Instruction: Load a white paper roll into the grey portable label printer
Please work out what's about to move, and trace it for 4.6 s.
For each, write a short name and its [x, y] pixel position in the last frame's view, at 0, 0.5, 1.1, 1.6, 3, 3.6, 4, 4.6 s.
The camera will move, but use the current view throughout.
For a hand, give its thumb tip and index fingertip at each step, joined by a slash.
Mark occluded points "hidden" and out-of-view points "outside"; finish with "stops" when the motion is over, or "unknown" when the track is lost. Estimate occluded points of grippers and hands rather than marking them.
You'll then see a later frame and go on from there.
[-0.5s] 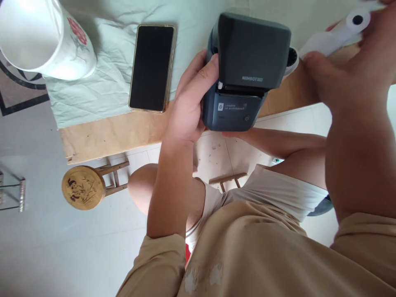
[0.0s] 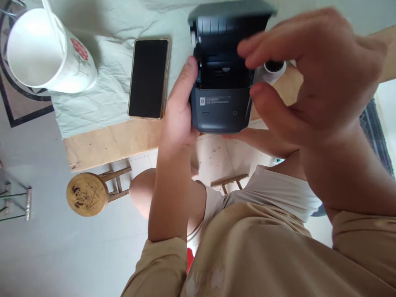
white paper roll with wide black core: [273, 71] [273, 71] [300, 75] hidden [248, 16] [222, 78] [226, 80] hidden
left hand: [193, 52]/[220, 57] [196, 43]/[210, 65] [199, 51]/[211, 52] [202, 51]/[222, 58] [201, 52]/[215, 42] [215, 61]/[216, 52] [225, 91]/[215, 48] [222, 61]/[214, 61]
right hand: [253, 91]/[232, 70] [268, 65]/[274, 32] [298, 68]/[297, 42] unknown

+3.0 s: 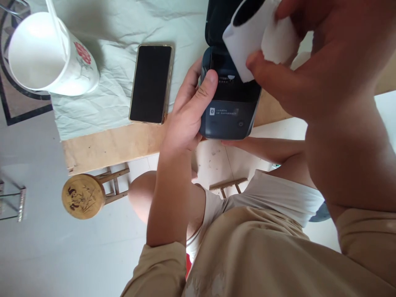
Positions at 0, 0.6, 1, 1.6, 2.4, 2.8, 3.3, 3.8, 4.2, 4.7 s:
white paper roll with wide black core: [257, 33] [228, 88] [232, 91] hidden hidden hidden hidden hidden hidden hidden
left hand: [208, 63]/[222, 53] [222, 72]/[222, 63] [230, 101]/[222, 60] [229, 73]/[220, 72] [231, 77]/[225, 75] [239, 73]/[229, 73] [234, 84]/[227, 78] [233, 84]/[227, 81] [229, 84]/[224, 85] [232, 78]/[227, 77]
right hand: [254, 68]/[252, 26] [236, 102]/[231, 97] unknown

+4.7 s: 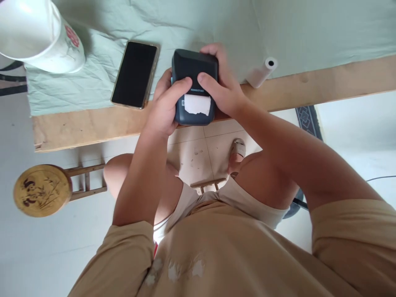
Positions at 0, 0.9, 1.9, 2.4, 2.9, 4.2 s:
grey portable label printer: [195, 87] [194, 88] [196, 92] [194, 90] [190, 68] [190, 75]
left hand: [191, 76]/[191, 76] [179, 75]/[193, 83] [181, 79]/[203, 86] [176, 81]/[192, 84] unknown
right hand: [201, 79]/[202, 58] [198, 79]/[196, 61] [203, 77]/[195, 60] [200, 83]/[198, 60] [192, 76]/[192, 59] [197, 92]/[187, 43]

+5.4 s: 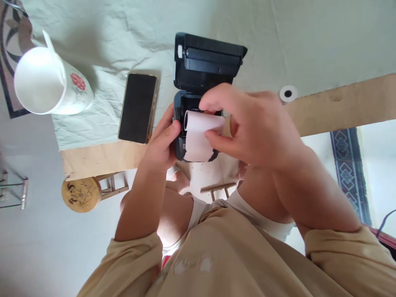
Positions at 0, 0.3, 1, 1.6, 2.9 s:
white paper roll with wide black core: [203, 124] [234, 108] [319, 66] stops
white paper roll with narrow core: [286, 95] [286, 95] [286, 95] [279, 83] [201, 125]
left hand: [177, 114]/[191, 107] [178, 117]/[190, 103] [178, 117]/[192, 104] [179, 114]/[193, 104] [196, 138]/[188, 103]

